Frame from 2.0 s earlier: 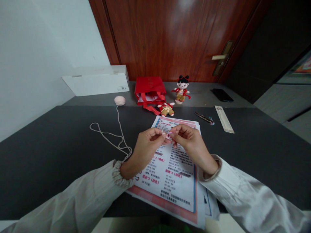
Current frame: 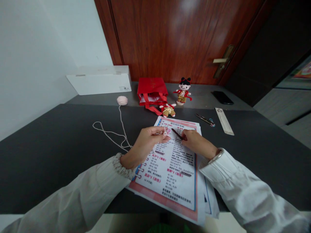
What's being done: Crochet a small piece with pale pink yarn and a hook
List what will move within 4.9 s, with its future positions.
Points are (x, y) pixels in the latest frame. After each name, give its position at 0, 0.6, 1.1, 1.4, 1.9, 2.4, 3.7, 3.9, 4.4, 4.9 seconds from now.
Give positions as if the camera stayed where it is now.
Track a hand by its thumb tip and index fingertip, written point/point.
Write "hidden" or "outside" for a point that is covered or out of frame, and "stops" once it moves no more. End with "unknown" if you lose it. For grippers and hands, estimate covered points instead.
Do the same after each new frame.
small pale pink crochet piece: (166, 133) (167, 135) (168, 137) (169, 138) (169, 140) (171, 148) (173, 138) (172, 139) stops
dark red crochet hook: (178, 135) (203, 123) (197, 129) (192, 131) (189, 138) (188, 139) (200, 141) (197, 144) (194, 141) (195, 140)
left hand: (169, 136)/(170, 132) (171, 137)/(171, 128) (171, 138)/(173, 128) (174, 139)/(172, 119) (173, 141)/(162, 113) (158, 121)/(162, 120) (176, 140)/(167, 113) (175, 139)/(167, 115) (173, 138)/(171, 123) (173, 139)/(170, 123)
right hand: (185, 141)/(183, 141) (186, 125)/(191, 125) (179, 130)/(185, 129) (175, 132)/(181, 133) (170, 138)/(170, 136) (169, 146)/(171, 143) (175, 137)/(176, 137) (174, 138)/(174, 138) stops

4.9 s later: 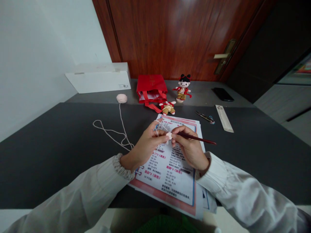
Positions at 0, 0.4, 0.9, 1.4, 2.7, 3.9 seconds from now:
left hand: (173, 138)/(169, 121) (172, 136)/(167, 120) (174, 140)/(168, 122) (170, 138)/(167, 123) (172, 140)/(168, 122) (173, 139)/(172, 128)
right hand: (171, 135)/(174, 135) (175, 133)/(170, 134) (169, 135)/(173, 135) (171, 136)/(177, 134) (167, 140)/(175, 140) (171, 137)/(178, 137)

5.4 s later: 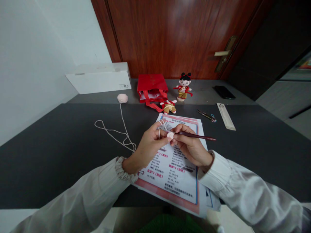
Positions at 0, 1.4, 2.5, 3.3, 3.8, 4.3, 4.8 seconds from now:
dark red crochet hook: (193, 135) (196, 138) (196, 139) (198, 146) (195, 141) (193, 141) (193, 153)
left hand: (175, 139)/(171, 126) (173, 135)/(174, 128) (173, 139)/(169, 125) (175, 141)/(169, 118) (172, 139)/(165, 115) (172, 141)/(167, 118) (170, 139)/(165, 121)
right hand: (172, 137)/(178, 134) (172, 137)/(179, 135) (172, 137)/(179, 134) (174, 136)/(176, 138) (174, 134)/(175, 138) (171, 136)/(172, 139) (173, 142)/(167, 142)

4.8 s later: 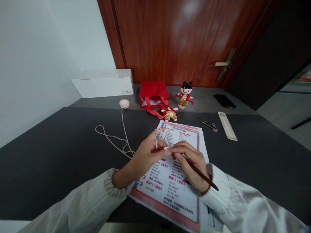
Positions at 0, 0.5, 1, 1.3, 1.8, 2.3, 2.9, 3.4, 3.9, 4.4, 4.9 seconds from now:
small pale pink crochet piece: (167, 150) (167, 152) (167, 150) (165, 153) (153, 149) (154, 153) (156, 155) (162, 155) (167, 152) (168, 151) (167, 148)
dark red crochet hook: (195, 169) (189, 172) (191, 172) (191, 171) (176, 168) (177, 174) (179, 177) (199, 186) (189, 176) (188, 173) (191, 162)
printed pattern sheets: (173, 174) (173, 174) (173, 174) (173, 174) (172, 174) (184, 166) (186, 165) (183, 166) stops
left hand: (172, 152)/(167, 131) (172, 153)/(164, 128) (172, 148)/(166, 129) (170, 148)/(169, 133) (159, 140)/(158, 124) (160, 145)/(160, 129) (161, 147)/(161, 130) (170, 146)/(170, 127) (172, 148)/(168, 132) (172, 150)/(165, 131) (170, 147)/(162, 130)
right hand: (175, 155)/(169, 155) (171, 156)/(170, 159) (175, 157)/(174, 155) (172, 163)/(173, 161) (162, 189)/(157, 160) (185, 197)/(168, 171) (184, 179)/(170, 155) (173, 169)/(166, 168) (173, 160)/(169, 158) (173, 159)/(170, 155) (174, 153)/(174, 152)

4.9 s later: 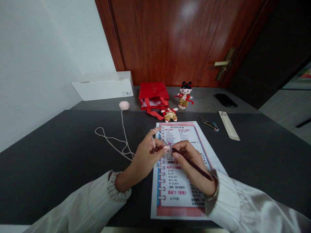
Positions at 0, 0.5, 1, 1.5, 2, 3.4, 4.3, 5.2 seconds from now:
dark red crochet hook: (191, 163) (191, 155) (191, 149) (193, 150) (195, 153) (191, 173) (191, 169) (197, 164)
right hand: (173, 154)/(174, 153) (175, 149)/(176, 151) (177, 148)/(179, 150) (175, 148)/(177, 150) (175, 150)/(179, 152) (174, 159)/(174, 159) (173, 158)/(174, 158) (175, 153)/(178, 158)

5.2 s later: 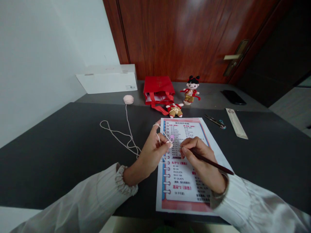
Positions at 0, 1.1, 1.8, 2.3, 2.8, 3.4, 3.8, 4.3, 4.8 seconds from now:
dark red crochet hook: (206, 160) (197, 144) (205, 148) (205, 155) (200, 171) (197, 164) (190, 178) (201, 150) (198, 168)
left hand: (174, 144)/(163, 122) (177, 147)/(165, 122) (175, 148)/(161, 121) (174, 147)/(162, 123) (172, 145)/(162, 122) (176, 146)/(166, 124) (177, 145)/(171, 129) (172, 141)/(156, 118) (169, 141)/(162, 116)
right hand: (182, 148)/(185, 154) (182, 140)/(185, 143) (183, 145)/(189, 150) (183, 148)/(186, 153) (179, 156)/(180, 160) (178, 153)/(176, 154) (179, 156)/(173, 159) (182, 142)/(185, 148) (179, 153)/(179, 156)

